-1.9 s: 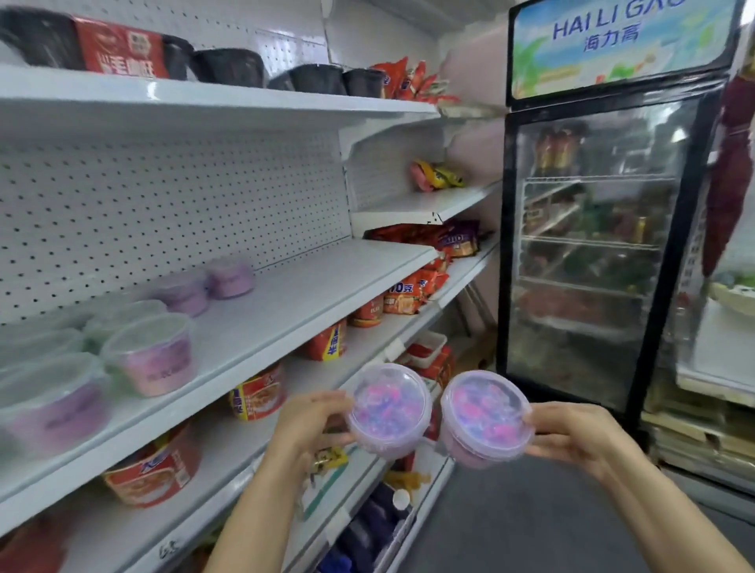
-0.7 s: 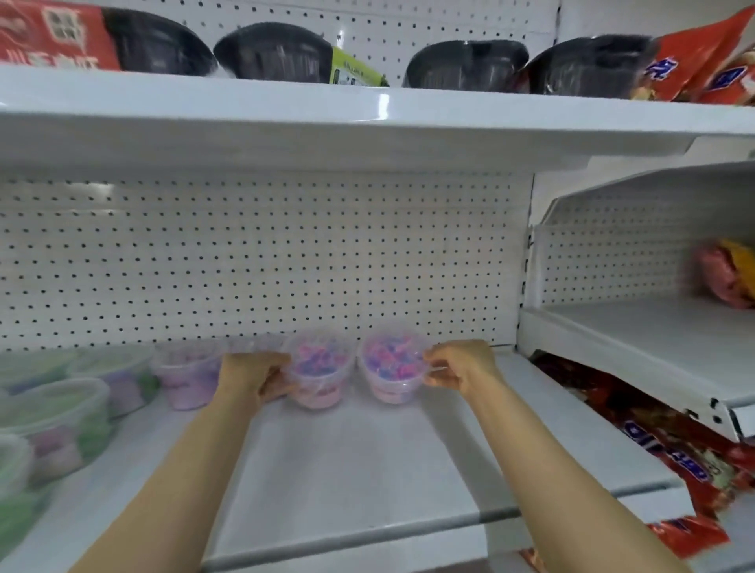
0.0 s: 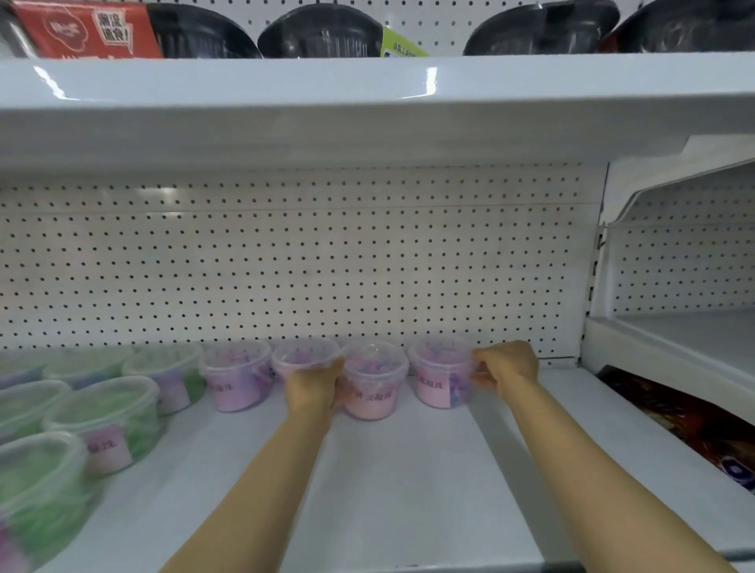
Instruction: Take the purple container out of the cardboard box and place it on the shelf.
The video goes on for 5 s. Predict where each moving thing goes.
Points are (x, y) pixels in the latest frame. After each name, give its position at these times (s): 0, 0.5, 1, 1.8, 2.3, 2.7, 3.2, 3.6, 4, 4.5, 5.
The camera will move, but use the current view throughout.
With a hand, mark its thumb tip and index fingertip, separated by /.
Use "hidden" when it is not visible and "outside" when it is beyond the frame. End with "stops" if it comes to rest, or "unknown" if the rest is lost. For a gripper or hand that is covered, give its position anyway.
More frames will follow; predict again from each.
purple lidded plastic tub: (373, 380) (374, 375) (374, 365) (375, 364) (371, 371) stops
left hand: (346, 351)/(336, 367) (392, 396)/(350, 384) (395, 386)/(352, 385) (396, 385)/(350, 383) (369, 417)/(336, 380) (322, 459)/(320, 400) outside outside outside unknown
right hand: (471, 363)/(476, 363) (426, 387)/(472, 358) (419, 378)/(465, 350) (443, 390)/(455, 364) (452, 402)/(474, 370) (414, 472)/(447, 420) outside unknown

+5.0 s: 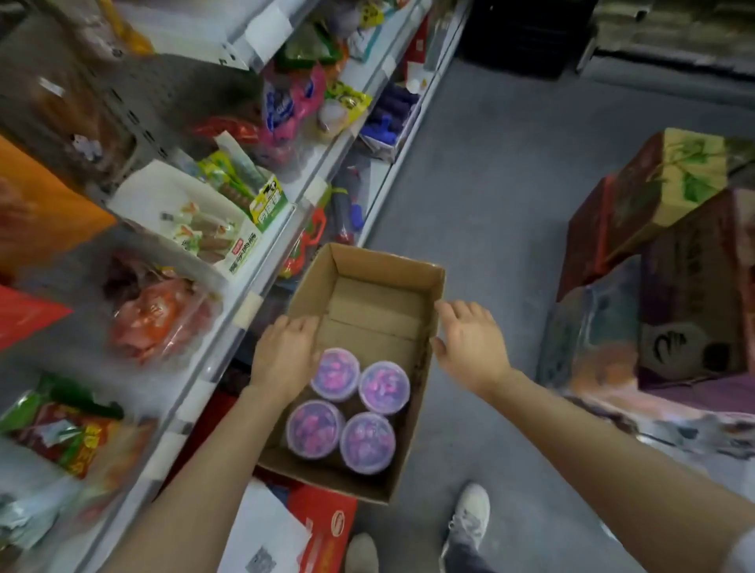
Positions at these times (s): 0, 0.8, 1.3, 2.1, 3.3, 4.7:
purple lidded plastic tub: (334, 373) (335, 373) (339, 351) outside outside outside
purple lidded plastic tub: (383, 388) (388, 386) (395, 365) (599, 8) outside outside
left hand: (312, 363)/(310, 335) (315, 373)/(315, 370) (322, 357)/(318, 353) outside outside outside
right hand: (439, 345)/(444, 317) (400, 401)/(406, 399) (404, 379)/(412, 381) (633, 22)/(648, 19) outside outside

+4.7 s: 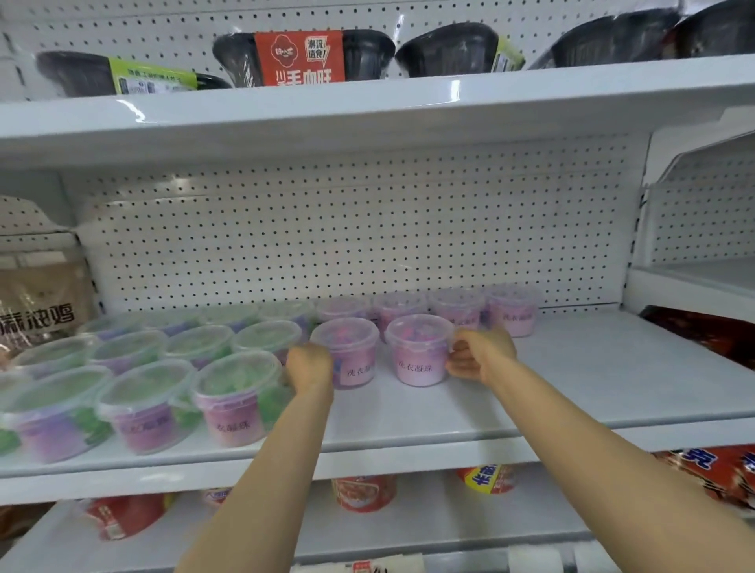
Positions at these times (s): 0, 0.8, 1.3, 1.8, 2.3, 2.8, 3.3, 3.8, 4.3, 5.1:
purple lidded plastic tub: (419, 348) (410, 345) (406, 344) (404, 344) stops
left hand: (306, 353)/(310, 349) (360, 361)/(310, 350) (360, 363)/(319, 351) (359, 377)/(313, 352) (375, 429)/(365, 352) outside/(341, 540) outside outside outside outside
right hand: (451, 344)/(453, 349) (399, 364)/(436, 345) (395, 365)/(424, 343) (407, 365)/(439, 340) (441, 414)/(484, 370) outside outside unknown

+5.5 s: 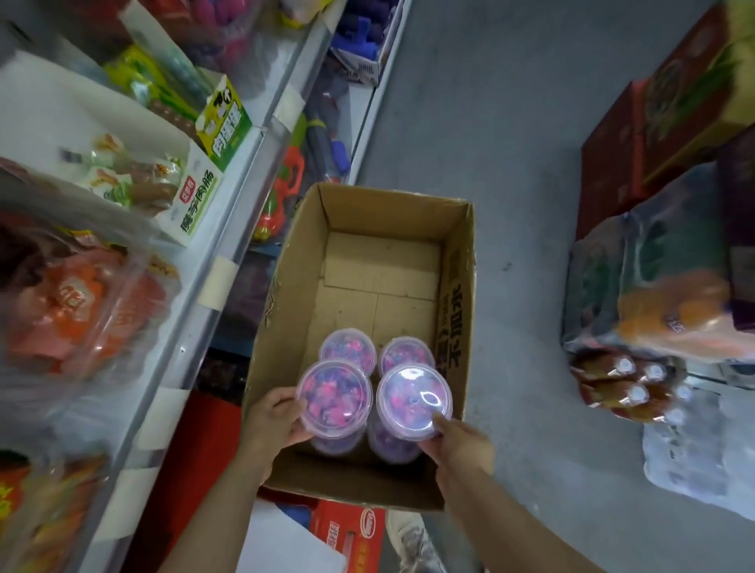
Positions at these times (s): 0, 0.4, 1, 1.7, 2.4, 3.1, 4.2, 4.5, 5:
purple lidded plastic tub: (334, 399) (408, 132) hidden hidden outside outside outside outside outside
purple lidded plastic tub: (413, 402) (566, 159) hidden outside outside outside outside outside outside
left hand: (308, 401)/(306, 395) (346, 186)/(335, 177) outside outside outside outside outside outside outside
right hand: (422, 412)/(430, 417) (549, 220)/(550, 232) outside outside outside outside outside outside outside

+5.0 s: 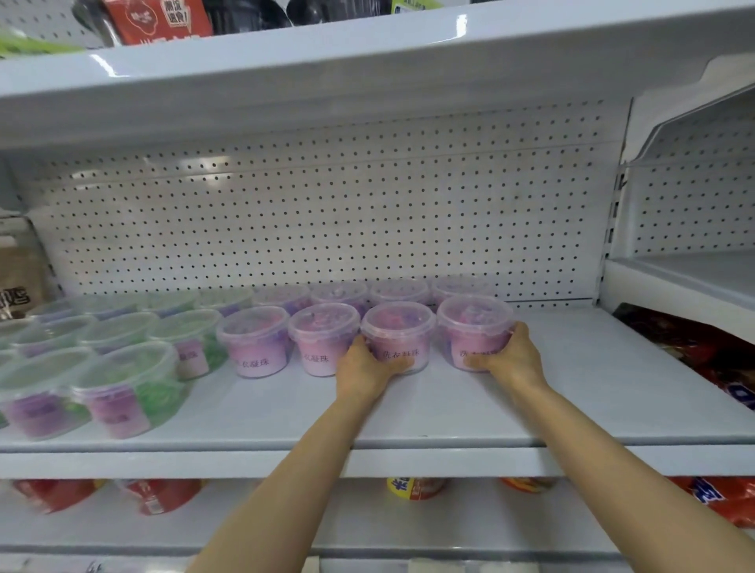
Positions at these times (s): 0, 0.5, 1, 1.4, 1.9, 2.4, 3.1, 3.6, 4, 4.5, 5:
left hand: (410, 360)/(374, 339) (399, 362)/(372, 354) (334, 362)/(303, 354) (335, 362)/(303, 353) (324, 366)/(299, 321) (257, 500)/(301, 406) outside outside outside outside outside
right hand: (462, 357)/(500, 328) (463, 359)/(499, 333) (465, 360)/(500, 333) (469, 362)/(504, 332) (469, 392)/(507, 350) (344, 568)/(401, 500) outside outside outside outside outside

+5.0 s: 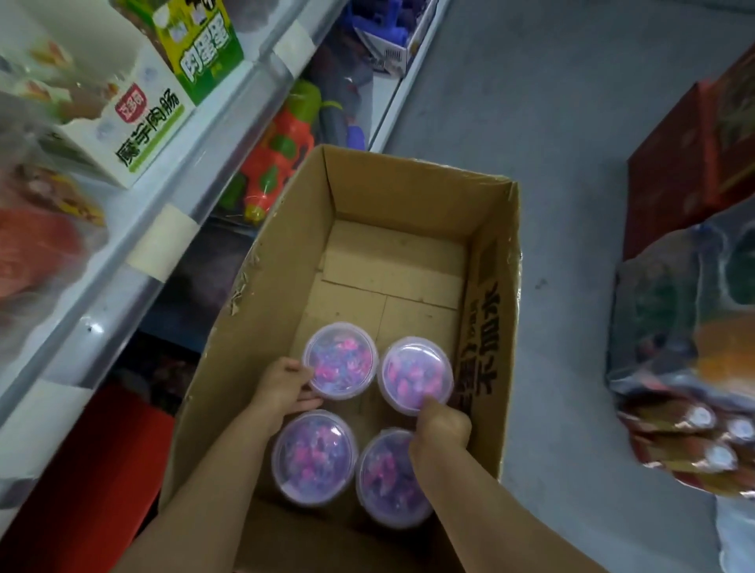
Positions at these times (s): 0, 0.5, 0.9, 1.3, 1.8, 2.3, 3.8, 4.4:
purple lidded plastic tub: (340, 360) (342, 220) outside hidden hidden hidden outside outside
purple lidded plastic tub: (415, 375) (472, 253) outside hidden hidden hidden outside outside
left hand: (313, 371)/(309, 370) (306, 230)/(298, 233) unknown
right hand: (431, 404)/(430, 401) (495, 278)/(501, 284) unknown

